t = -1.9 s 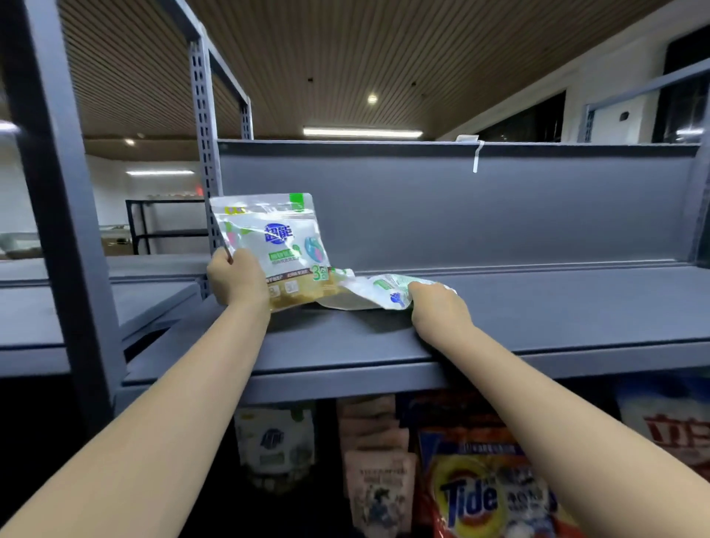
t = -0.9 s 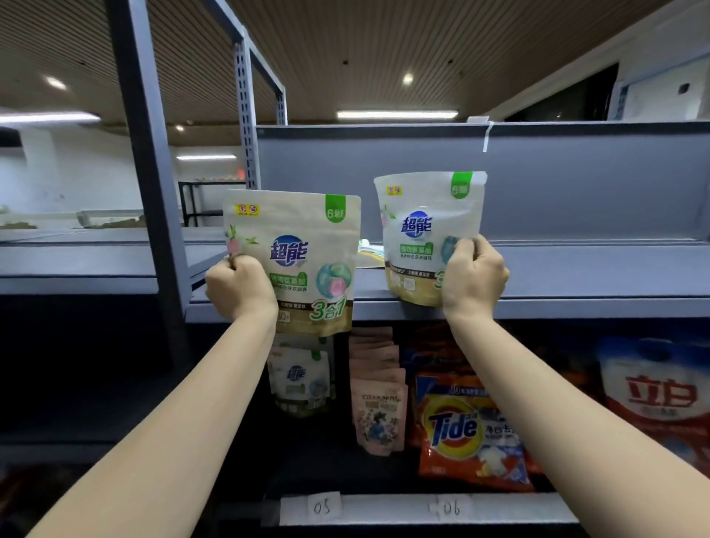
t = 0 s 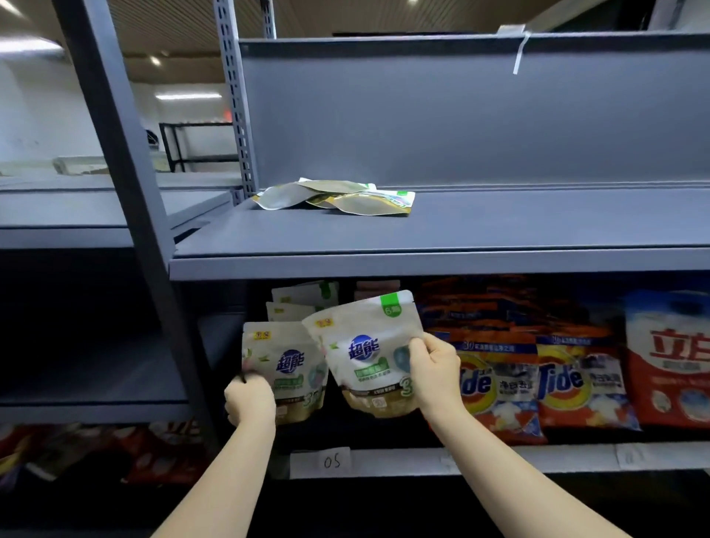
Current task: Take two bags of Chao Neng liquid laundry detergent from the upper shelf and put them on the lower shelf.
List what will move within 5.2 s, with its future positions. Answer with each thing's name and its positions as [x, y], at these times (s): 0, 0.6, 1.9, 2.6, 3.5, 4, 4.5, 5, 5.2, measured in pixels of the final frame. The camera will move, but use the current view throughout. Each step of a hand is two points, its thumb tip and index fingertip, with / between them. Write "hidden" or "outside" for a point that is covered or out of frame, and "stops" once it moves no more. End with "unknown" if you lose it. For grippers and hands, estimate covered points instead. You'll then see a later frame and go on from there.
white-green Chao Neng detergent bag: [284, 371] [298, 343] [302, 317] stops
white-green Chao Neng detergent bag: [371, 355] [311, 379] [302, 351] [300, 342] stops
white-green Chao Neng detergent bag: [336, 186] [336, 186] [336, 186] [336, 186] [336, 186] [336, 186] [337, 185] [358, 175] [367, 174]
white-green Chao Neng detergent bag: [373, 203] [373, 203] [373, 203] [373, 203] [373, 203] [373, 203] [369, 199] [402, 195] [431, 179]
left hand: [243, 373]/[248, 379] [273, 356]/[278, 353] [300, 375]/[273, 360] [296, 377]/[280, 362] [290, 189]/[289, 201] [301, 163]/[299, 172] [327, 186]/[303, 178] [319, 180]/[314, 174] [326, 179]/[324, 173]
right hand: [414, 344]/[400, 359] [338, 385]/[334, 380] [324, 366]/[332, 361] [335, 381]/[336, 362] [402, 212]/[404, 227] [402, 194]/[409, 202] [390, 207]/[404, 197] [424, 207]/[425, 198] [439, 197]/[436, 187]

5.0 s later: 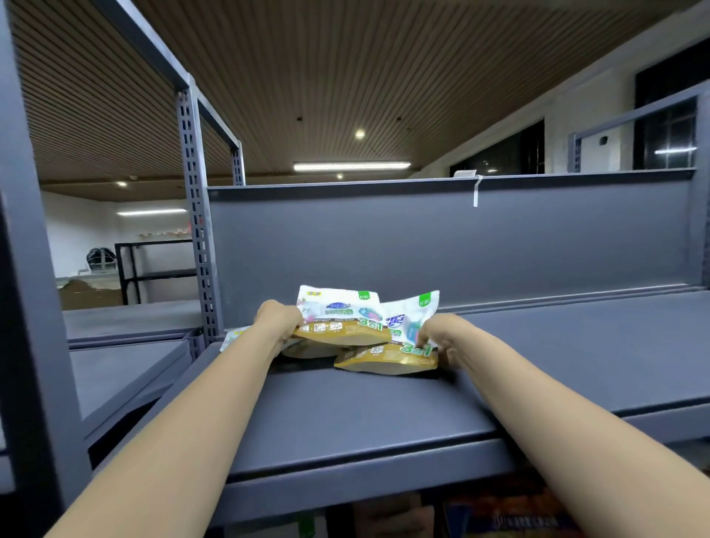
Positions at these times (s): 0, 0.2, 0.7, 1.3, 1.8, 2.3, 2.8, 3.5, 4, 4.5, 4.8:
white-green Chao Neng detergent bag: [341, 317] [353, 321] [319, 338] [311, 455] outside outside outside outside outside outside outside
white-green Chao Neng detergent bag: [394, 338] [426, 324] [447, 322] [536, 428] outside outside outside outside outside outside outside
left hand: [296, 326]/[291, 322] [306, 331]/[304, 326] [274, 366]/[261, 353] [255, 470]/[263, 476] outside outside outside outside outside outside outside
right hand: [419, 350]/[417, 337] [436, 341]/[431, 329] [481, 332]/[473, 331] [591, 419]/[562, 441] outside outside outside outside outside outside outside

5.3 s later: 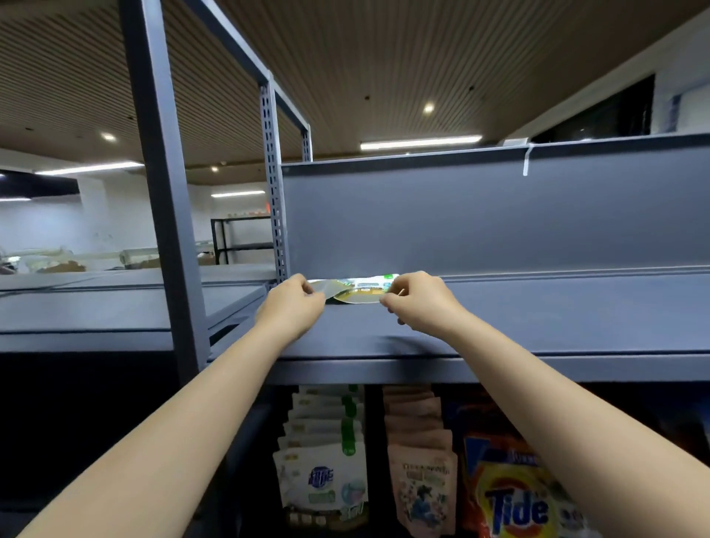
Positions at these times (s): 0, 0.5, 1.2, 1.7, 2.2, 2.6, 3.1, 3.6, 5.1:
white-green Chao Neng detergent bag: [328, 288] [330, 290] [327, 303] [335, 281] [328, 276] [313, 317] [287, 458] outside [319, 520]
white-green Chao Neng detergent bag: [365, 289] [366, 285] [375, 286] [394, 255] [419, 267] [453, 284] [406, 439] [363, 487] [318, 466]
left hand: [312, 291]/[312, 294] [324, 278]/[321, 271] [314, 288]/[308, 296] [298, 270]/[295, 274] [297, 288]/[296, 282] [265, 319]/[275, 325] [242, 463]/[244, 467] [266, 530]/[271, 520] outside/[286, 517]
right hand: [386, 298]/[385, 307] [381, 291]/[385, 278] [386, 291]/[400, 283] [410, 273]/[411, 259] [444, 272]/[435, 271] [502, 284]/[483, 300] [450, 429]/[439, 439] [381, 508]/[393, 502] outside/[349, 529]

